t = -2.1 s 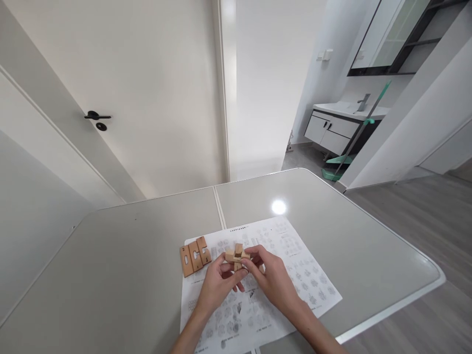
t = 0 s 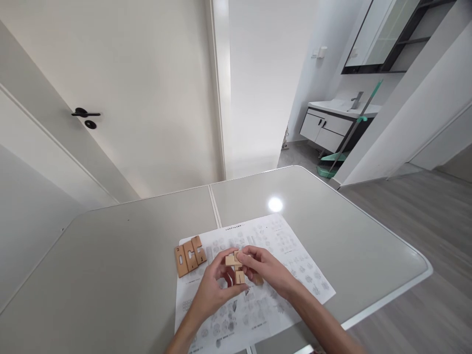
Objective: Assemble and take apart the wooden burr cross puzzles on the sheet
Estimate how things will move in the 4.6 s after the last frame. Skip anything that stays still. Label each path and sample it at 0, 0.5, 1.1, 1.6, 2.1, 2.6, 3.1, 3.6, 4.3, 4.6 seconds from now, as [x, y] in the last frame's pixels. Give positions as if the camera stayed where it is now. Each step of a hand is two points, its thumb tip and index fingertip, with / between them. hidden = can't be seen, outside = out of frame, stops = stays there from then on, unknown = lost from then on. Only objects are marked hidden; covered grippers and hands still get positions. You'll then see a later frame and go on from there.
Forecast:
light wooden burr puzzle: [236, 265] [229, 256] [232, 257] [235, 262] [240, 265] [239, 267] [239, 266] [239, 269] [247, 281] [251, 264]
left hand: [248, 286]/[237, 251] [240, 268]/[225, 245] [244, 271]/[230, 247] [240, 275]/[232, 252] [240, 275]/[237, 256] [241, 277]/[237, 258] [248, 282]/[236, 256] [250, 292]/[239, 258] [254, 299]/[251, 265] [249, 288]/[241, 249]
right hand: [239, 252]/[241, 267] [257, 261]/[258, 260] [257, 253]/[252, 251] [249, 260]/[251, 259] [252, 266]/[253, 265] [251, 270]/[252, 267] [255, 264]/[250, 259] [251, 259]/[248, 266] [255, 272]/[256, 287] [262, 258]/[261, 271]

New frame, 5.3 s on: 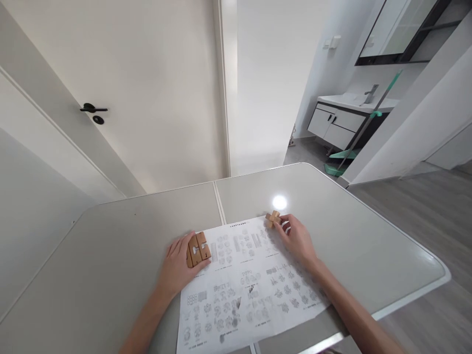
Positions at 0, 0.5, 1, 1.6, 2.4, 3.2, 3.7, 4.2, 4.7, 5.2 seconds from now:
brown wooden slat with closed slot: [188, 256] [190, 258] [243, 270] [240, 271] [223, 246] [231, 251] [237, 256] [241, 259] stops
brown notched wooden slat: [195, 251] [197, 254] [250, 269] [252, 270] [250, 277] stops
brown notched wooden slat: [203, 246] [206, 251] [258, 267] [261, 270] [265, 257] [243, 257] [249, 262] [253, 265] stops
left hand: [206, 258]/[196, 234] [207, 263]/[202, 238] [262, 291]/[258, 249] [252, 298]/[244, 249] [207, 240]/[233, 233] [221, 257]/[237, 235] [233, 266]/[243, 241] [238, 274]/[248, 245] [242, 282]/[248, 247] [240, 283]/[248, 247]
right hand: [275, 222]/[279, 223] [285, 236]/[289, 229] [282, 268]/[279, 264] [266, 289]/[263, 275] [276, 278]/[269, 269] [258, 263]/[254, 267] [264, 269]/[262, 273] [267, 271]/[265, 275] [266, 272]/[263, 274] [263, 270]/[262, 269]

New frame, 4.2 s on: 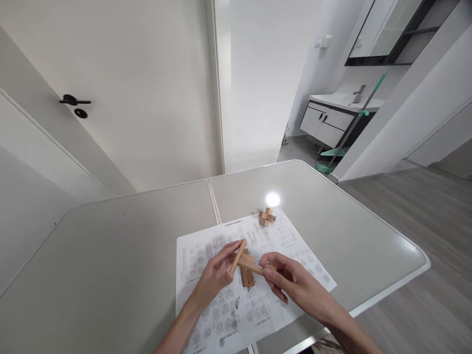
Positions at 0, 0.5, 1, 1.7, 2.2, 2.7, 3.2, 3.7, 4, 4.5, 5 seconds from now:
brown wooden slat with closed slot: [237, 258] [241, 258] [240, 260] [241, 264] [242, 265] [242, 265] [243, 266] [239, 260] [236, 258] [227, 251] [228, 255]
brown notched wooden slat: [247, 275] [247, 275] [247, 275] [247, 275] [247, 275] [247, 275] [247, 275] [247, 275] [247, 275] [247, 273] [256, 260]
brown notched wooden slat: [250, 264] [249, 264] [247, 264] [244, 267] [244, 266] [241, 264] [243, 265] [243, 260] [241, 259] [236, 256] [237, 263]
left hand: [235, 273]/[244, 243] [239, 281]/[244, 245] [237, 282]/[244, 245] [236, 286]/[245, 247] [238, 296]/[246, 248] [236, 296]/[243, 247] [236, 296]/[245, 247] [228, 252]/[236, 254] [229, 249]/[234, 259] [221, 243]/[225, 253] [223, 245]/[227, 255]
right hand: [264, 269]/[261, 273] [263, 270]/[260, 272] [260, 268]/[258, 267] [254, 271]/[262, 287] [255, 271]/[251, 282] [253, 269]/[253, 284] [255, 270]/[252, 282] [247, 267]/[245, 274] [244, 266]/[238, 268] [253, 290]/[246, 254] [256, 282]/[257, 243]

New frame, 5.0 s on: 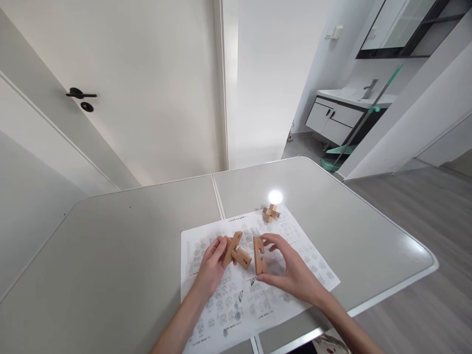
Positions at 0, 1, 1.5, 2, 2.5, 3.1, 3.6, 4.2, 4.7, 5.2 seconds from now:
brown wooden slat with closed slot: [232, 249] [230, 277] [228, 295] [234, 256] [238, 256] [280, 239] [291, 224] stops
brown notched wooden slat: [260, 255] [243, 287] [233, 282] [234, 258] [238, 258] [280, 240] [291, 225] stops
brown notched wooden slat: [240, 257] [240, 273] [240, 283] [238, 252] [240, 253] [280, 238] [293, 224] stops
right hand: [259, 275]/[261, 238] [255, 318]/[227, 265] [250, 304]/[222, 263] [226, 273]/[239, 236] [230, 273]/[241, 238] [273, 250]/[285, 227] [286, 228]/[299, 217] [289, 230]/[296, 218] [260, 223]/[266, 231] [266, 218]/[276, 212]

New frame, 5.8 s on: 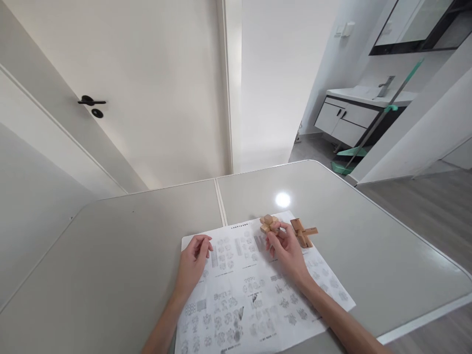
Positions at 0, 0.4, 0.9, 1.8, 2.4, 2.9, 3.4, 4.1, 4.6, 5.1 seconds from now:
light wooden burr puzzle: [270, 225] [232, 251] [226, 260] [229, 258] [230, 259] [218, 250] [221, 253] [230, 261] [229, 257] [223, 259]
left hand: [209, 240]/[212, 245] [236, 269]/[230, 239] [231, 273]/[231, 248] [239, 272]/[229, 252] [238, 273]/[232, 244] [217, 253]/[219, 238] [212, 250]/[225, 243] [237, 268]/[230, 246] [232, 260]/[221, 242] [222, 271]/[211, 258]
right hand: [270, 232]/[273, 231] [244, 248]/[246, 253] [236, 267]/[230, 274] [237, 267]/[243, 278] [236, 272]/[235, 269] [242, 250]/[235, 251] [240, 259]/[235, 258] [241, 264]/[236, 259] [252, 240]/[251, 235] [239, 262]/[236, 249]

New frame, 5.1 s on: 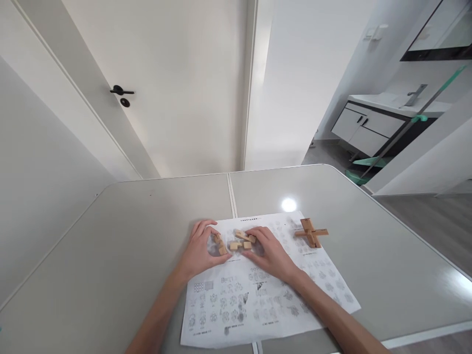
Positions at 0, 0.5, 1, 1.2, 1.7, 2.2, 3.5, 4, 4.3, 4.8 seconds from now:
light wooden burr puzzle: [232, 243] [231, 246] [211, 234] [205, 232] [201, 230] stops
left hand: [230, 255]/[220, 241] [239, 266]/[233, 229] [221, 239]/[214, 224] [213, 233]/[205, 220] [236, 252]/[236, 256] [240, 256]/[239, 262] [234, 252]/[237, 253] [236, 250]/[237, 252] [234, 250]/[235, 253] [228, 245]/[230, 247]
right hand: [247, 248]/[245, 237] [245, 252]/[239, 246] [249, 249]/[242, 246] [250, 248]/[243, 246] [251, 246]/[245, 250] [250, 246]/[245, 249] [298, 281]/[294, 282] [301, 274]/[295, 279] [298, 271]/[293, 277] [300, 266]/[297, 273]

